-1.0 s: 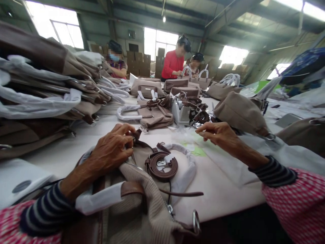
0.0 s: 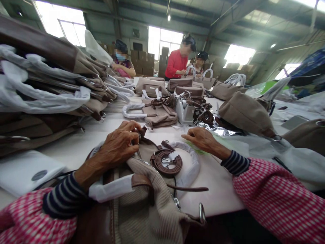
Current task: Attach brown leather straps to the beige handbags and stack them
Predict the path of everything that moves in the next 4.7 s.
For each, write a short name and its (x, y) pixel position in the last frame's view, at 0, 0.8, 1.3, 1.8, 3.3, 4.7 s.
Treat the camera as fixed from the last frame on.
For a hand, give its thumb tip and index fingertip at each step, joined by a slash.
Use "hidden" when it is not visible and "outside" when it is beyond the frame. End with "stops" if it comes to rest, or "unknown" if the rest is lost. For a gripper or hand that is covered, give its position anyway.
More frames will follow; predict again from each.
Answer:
beige handbag with wrapped handles: (140, 200) (139, 201) (140, 198) (139, 200) (141, 204) (136, 207)
coiled brown leather strap: (167, 163) (167, 163) (167, 163) (167, 163) (176, 165) (174, 169)
right hand: (184, 135)/(191, 142) (208, 168)/(220, 176) (186, 137)/(195, 148) (184, 139)/(191, 146) (179, 154)/(181, 154) (173, 146)/(176, 149)

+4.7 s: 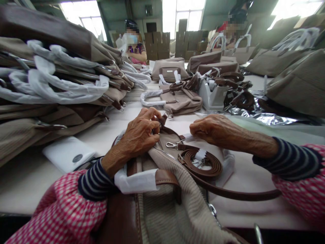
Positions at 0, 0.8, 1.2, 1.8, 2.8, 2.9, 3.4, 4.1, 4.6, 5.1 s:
beige handbag with wrapped handles: (160, 197) (160, 195) (158, 193) (156, 190) (157, 192) (157, 192) (161, 191) (153, 189) (149, 189) (151, 193)
coiled brown leather strap: (201, 163) (200, 161) (201, 163) (198, 164) (194, 167) (194, 167) (193, 167) (189, 163) (188, 161) (191, 160)
left hand: (156, 134)/(157, 138) (156, 134)/(156, 138) (156, 134)/(157, 138) (157, 130)/(157, 137) (155, 130)/(155, 135) (155, 130)/(156, 135) (155, 129)/(157, 133) (154, 132)/(157, 135) (156, 134)/(158, 135) (159, 126)/(158, 130)
right hand: (198, 136)/(202, 139) (194, 135)/(197, 141) (185, 141)/(181, 146) (178, 138)/(179, 141) (166, 137)/(169, 142) (165, 137)/(166, 138) (162, 136)/(158, 138) (161, 135)/(159, 134) (165, 137)/(162, 137) (169, 140)/(168, 138)

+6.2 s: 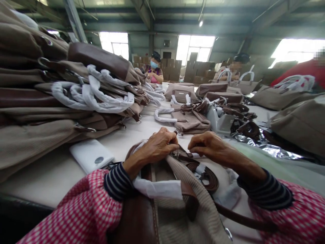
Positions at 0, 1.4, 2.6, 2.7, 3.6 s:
left hand: (176, 147)/(177, 148) (179, 140)/(178, 145) (175, 142)/(176, 145) (175, 142)/(177, 145) (178, 142)/(176, 144)
right hand: (189, 152)/(188, 156) (179, 137)/(178, 143) (177, 136)/(181, 143) stops

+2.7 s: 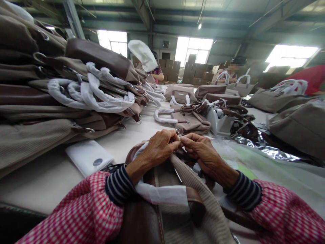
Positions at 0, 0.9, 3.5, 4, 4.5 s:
beige handbag with wrapped handles: (173, 207) (174, 209) (169, 230) (160, 213) (170, 210)
coiled brown leather strap: (202, 175) (206, 175) (193, 163) hidden hidden
right hand: (180, 137)/(184, 144) (182, 138)/(186, 146) (191, 178)/(191, 180) (176, 183)/(176, 179) (179, 188)/(173, 177)

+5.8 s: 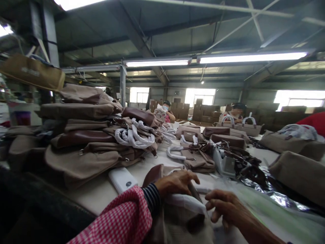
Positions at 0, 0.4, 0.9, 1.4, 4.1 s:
beige handbag with wrapped handles: (178, 213) (175, 210) (179, 205) (174, 112) (161, 123)
left hand: (195, 196)/(201, 183) (150, 200)/(147, 197) (158, 210)/(154, 196) (158, 112)/(155, 113) (163, 117)/(159, 118)
right hand: (206, 202)/(204, 203) (205, 214)/(204, 234) (207, 241)/(197, 223) (190, 118)/(188, 120) (150, 190)/(155, 183)

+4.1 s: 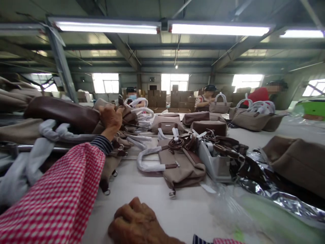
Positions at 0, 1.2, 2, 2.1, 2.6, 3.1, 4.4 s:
beige handbag with wrapped handles: (122, 119) outside (28, 107) stops
beige handbag with wrapped handles: (180, 166) (180, 166) (180, 166) (180, 166) (181, 167) (168, 179) (166, 185)
coiled brown leather strap: (176, 144) (176, 144) (176, 144) (176, 144) (176, 144) (176, 144) (185, 154)
left hand: (123, 109)/(117, 110) outside (167, 170)/(161, 160) (189, 183)/(178, 170) (168, 163)/(161, 168) (143, 184)/(134, 196) (140, 203)/(148, 199)
right hand: outside/(115, 234) outside outside/(116, 243) outside outside/(117, 239) (117, 242)/(119, 240) (194, 164)/(190, 160)

